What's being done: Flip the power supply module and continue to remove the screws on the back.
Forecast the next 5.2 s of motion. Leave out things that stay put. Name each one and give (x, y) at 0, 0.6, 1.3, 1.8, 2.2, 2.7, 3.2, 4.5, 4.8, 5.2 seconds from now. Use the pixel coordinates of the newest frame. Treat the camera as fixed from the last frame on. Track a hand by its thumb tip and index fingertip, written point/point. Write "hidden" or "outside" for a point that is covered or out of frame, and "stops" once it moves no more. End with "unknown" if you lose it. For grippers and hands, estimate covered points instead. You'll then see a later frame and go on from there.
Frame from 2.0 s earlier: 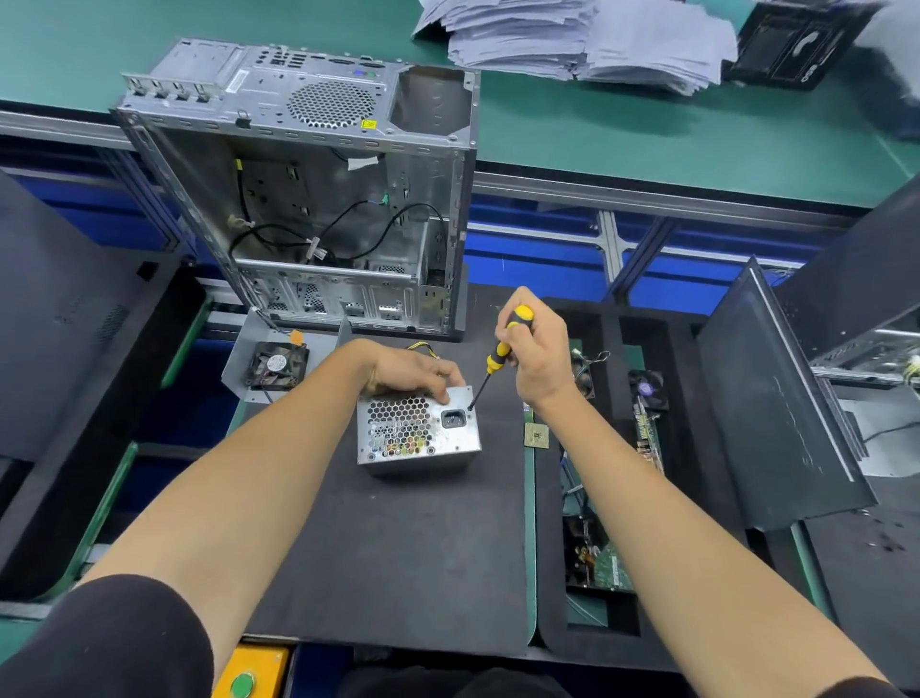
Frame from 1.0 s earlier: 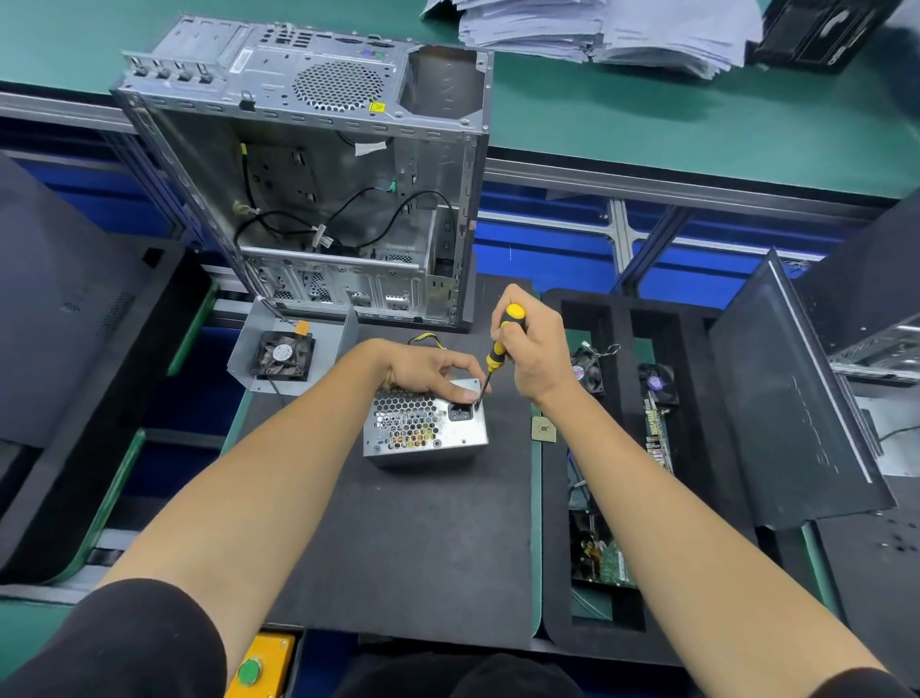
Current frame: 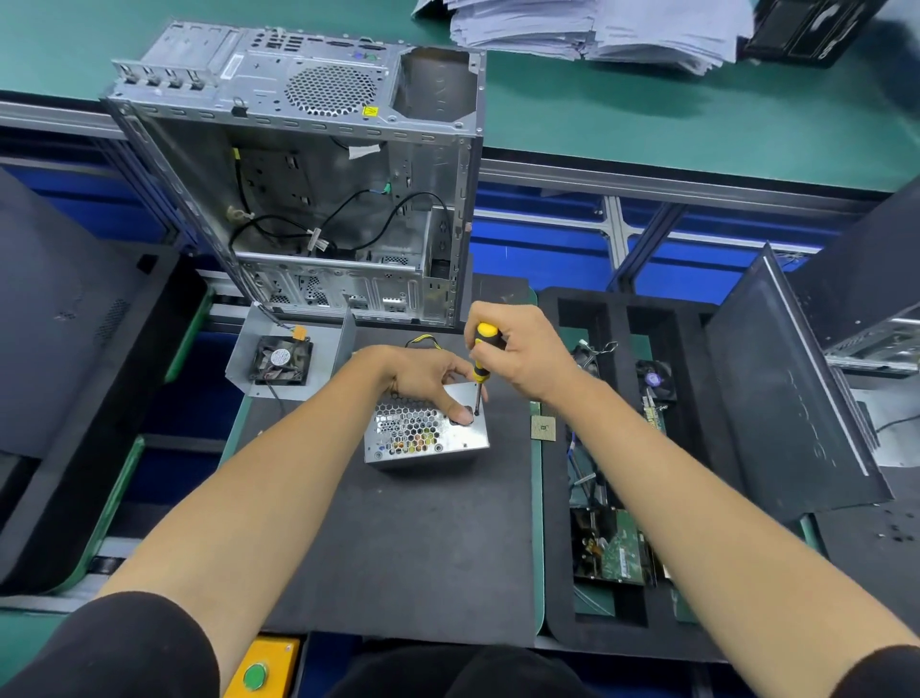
left hand: (469, 421)/(482, 401) (473, 397)/(486, 398) (481, 387)/(459, 396) (475, 388)/(458, 397) (478, 392)/(462, 399) (483, 389)/(474, 389) (478, 390)/(465, 401) (476, 388)/(459, 397) (478, 389)/(458, 395) (482, 386)/(470, 393)
right hand: (479, 346)/(476, 346) (472, 367)/(472, 361) (481, 345)/(467, 344) (477, 346)/(454, 355) (467, 361)/(477, 347) (463, 355)/(478, 342) (467, 351)/(483, 336) (462, 349)/(485, 331) (487, 341)/(464, 337) (457, 347)/(476, 332)

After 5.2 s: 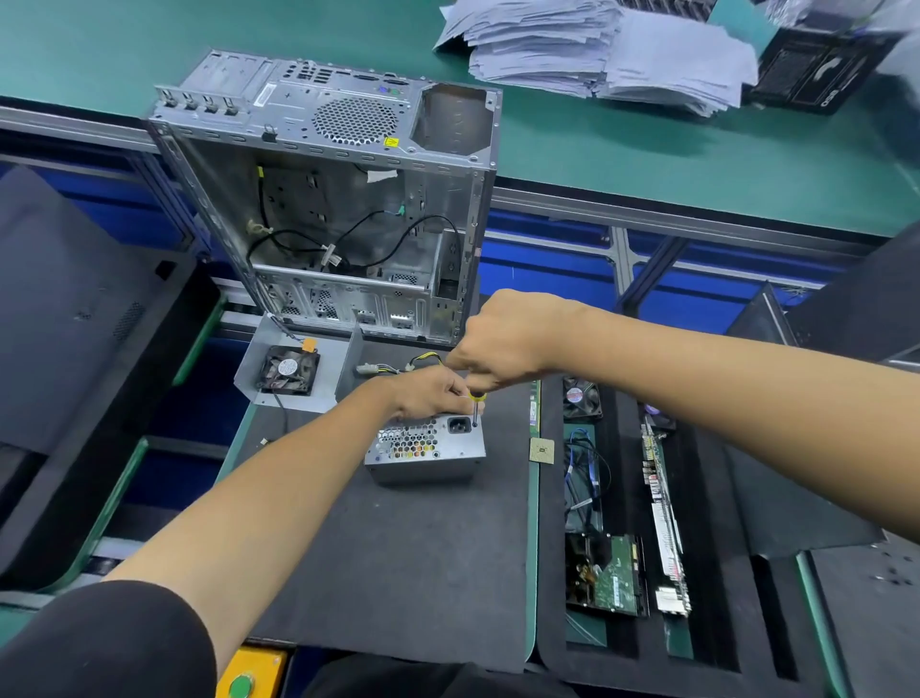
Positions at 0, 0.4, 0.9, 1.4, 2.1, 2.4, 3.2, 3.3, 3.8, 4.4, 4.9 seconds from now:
right hand: (461, 367)/(480, 354) (463, 368)/(466, 357) (484, 357)/(467, 347) (467, 365)/(477, 353) (474, 364)/(470, 361) (459, 370)/(472, 358) (471, 368)/(470, 363) (466, 372)/(470, 364) (471, 371)/(495, 357) (477, 376)/(456, 373) (471, 367)/(487, 359)

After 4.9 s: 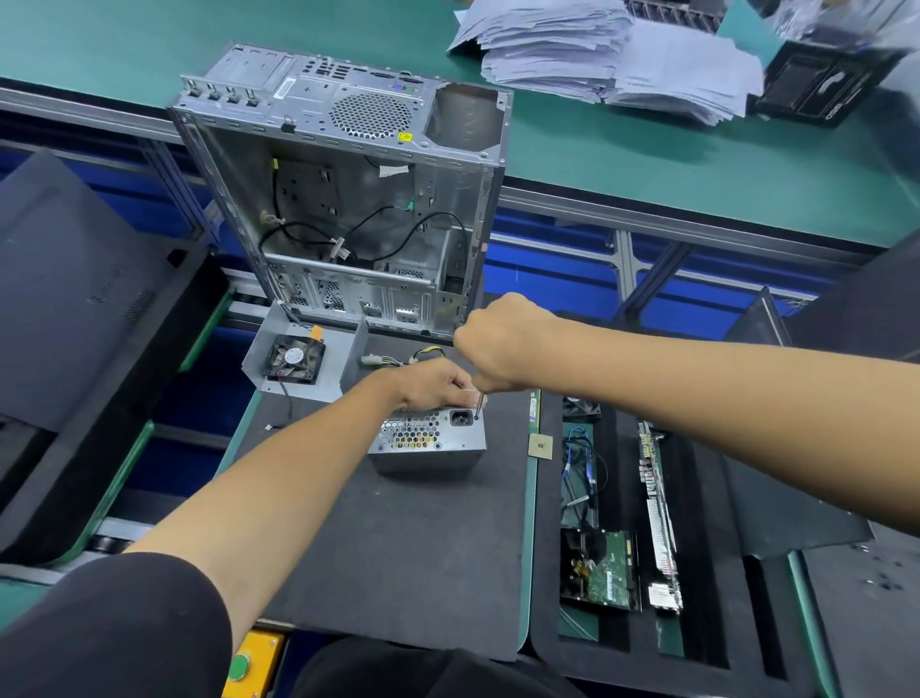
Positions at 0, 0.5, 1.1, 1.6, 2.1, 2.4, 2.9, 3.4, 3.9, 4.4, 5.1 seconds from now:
yellow and black screwdriver: (482, 396) (485, 390) (487, 382) (484, 384) (479, 390) (485, 383) (487, 393) (486, 381) (484, 392) (480, 383) (430, 350)
left hand: (481, 401)/(467, 410) (482, 400)/(464, 400) (481, 402)/(479, 404) (465, 439)/(495, 406) (482, 426)/(478, 420) (481, 424)/(473, 417) (484, 424)/(475, 417) (483, 423)/(470, 415) (478, 424)/(472, 414) (478, 427)/(479, 399) (379, 386)/(385, 378)
right hand: (474, 357)/(490, 349) (478, 366)/(470, 372) (489, 361)/(499, 350) (482, 356)/(491, 347) (458, 361)/(461, 336) (480, 356)/(457, 358) (469, 373)/(479, 354) (487, 365)/(475, 349) (469, 372)/(480, 354) (461, 365)/(485, 351) (443, 334)/(450, 343)

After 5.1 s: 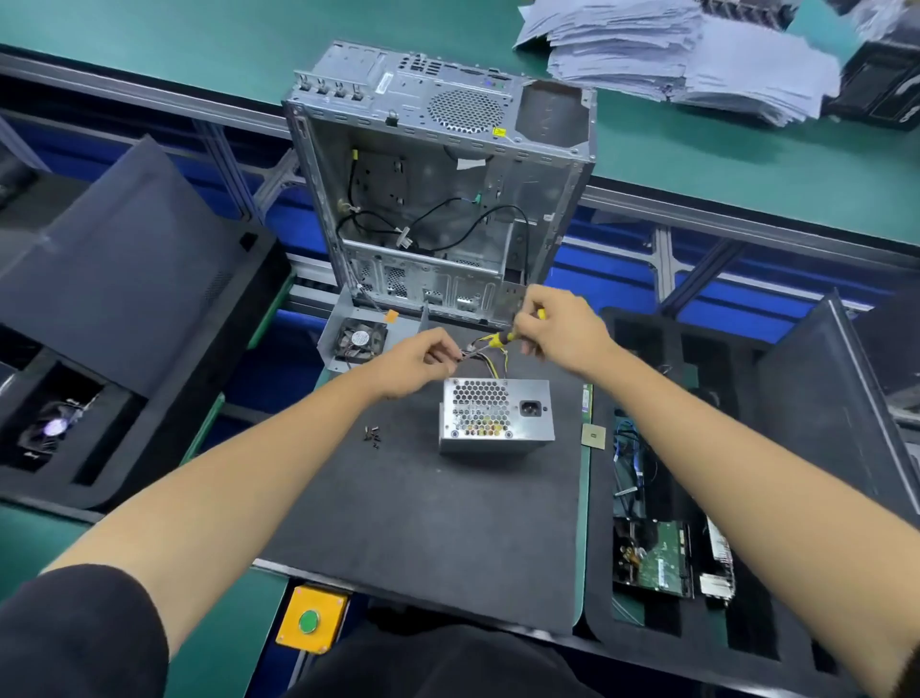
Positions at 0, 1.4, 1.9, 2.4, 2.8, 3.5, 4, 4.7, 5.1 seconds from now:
yellow and black screwdriver: (507, 335) (478, 365) (479, 365) (483, 366) (528, 361) (560, 353) (562, 343) (554, 337) (551, 338)
small black screw: hidden hidden hidden hidden (449, 380) (492, 369) (502, 369) (508, 376) (510, 378)
left hand: (450, 368)/(456, 361) (370, 430)/(373, 428) (370, 434)/(367, 437) (391, 426)/(388, 424) (445, 385)/(438, 382) (483, 370)/(482, 371) (497, 373)/(494, 373) (498, 379)/(499, 378) (503, 382)/(502, 376)
right hand: (521, 321)/(527, 329) (497, 361)/(490, 366) (501, 362)/(493, 369) (502, 364)/(496, 370) (544, 356)/(537, 359) (576, 349)/(571, 349) (580, 334)/(572, 335) (569, 321)/(558, 327) (562, 323)/(554, 326)

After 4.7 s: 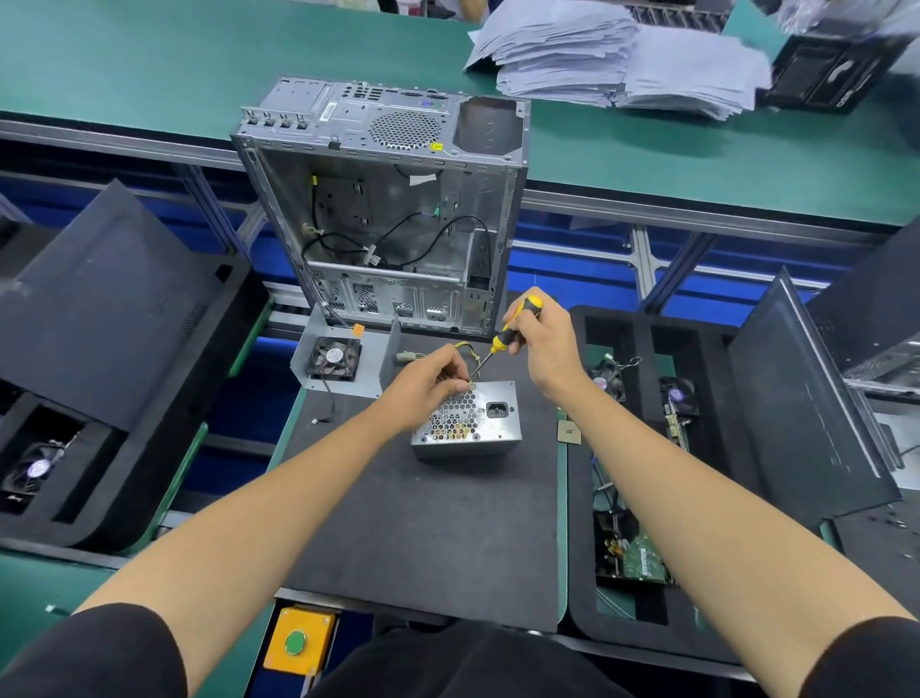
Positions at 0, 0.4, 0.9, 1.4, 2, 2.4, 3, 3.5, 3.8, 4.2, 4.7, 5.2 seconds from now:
yellow and black screwdriver: (507, 335) (504, 336) (500, 339) (497, 350) (495, 362) (489, 363) (483, 367) (484, 368) (484, 371) (487, 368) (486, 375) (480, 372)
left hand: (463, 382)/(462, 380) (467, 384)/(466, 378) (469, 388)/(469, 384) (484, 400)/(479, 397) (486, 412)/(479, 409) (486, 417)/(479, 410) (481, 404)/(482, 397) (477, 402)/(486, 401) (468, 397)/(484, 400) (493, 405)/(483, 399) (485, 406)/(483, 396) (483, 401)/(480, 398)
right hand: (521, 318)/(510, 324) (514, 321)/(505, 324) (507, 322)/(499, 327) (500, 338)/(493, 340) (496, 351)/(490, 353) (487, 352)/(483, 354) (478, 359)/(486, 358) (480, 360)/(480, 343) (479, 368)/(486, 353) (477, 365)/(499, 351) (477, 371)/(489, 354) (484, 372)/(489, 348)

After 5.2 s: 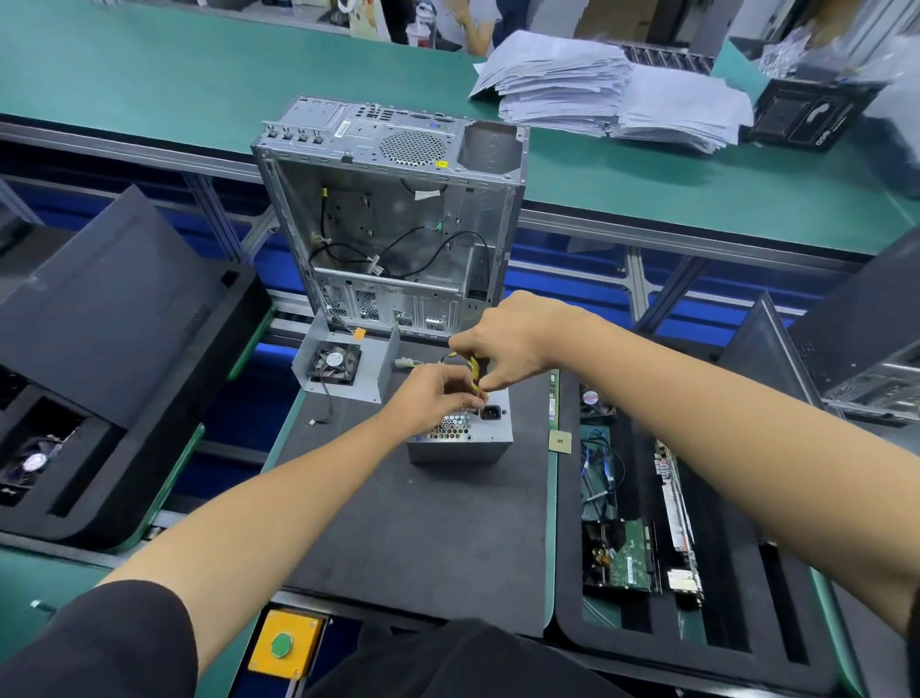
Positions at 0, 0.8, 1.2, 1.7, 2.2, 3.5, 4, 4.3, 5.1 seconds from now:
left hand: (478, 405)/(475, 402) (484, 409)/(471, 405) (474, 407)/(480, 406) (486, 408)/(480, 400) (475, 403)/(488, 395) (479, 429)/(474, 376) (480, 432)/(477, 382) (480, 425)/(473, 387) (479, 426)/(473, 376)
right hand: (479, 375)/(485, 353) (472, 369)/(493, 350) (480, 366)/(472, 358) (470, 368)/(495, 353) (473, 368)/(488, 353) (470, 370)/(465, 358) (476, 371)/(466, 368) (482, 372)/(460, 373) (474, 378)/(453, 377)

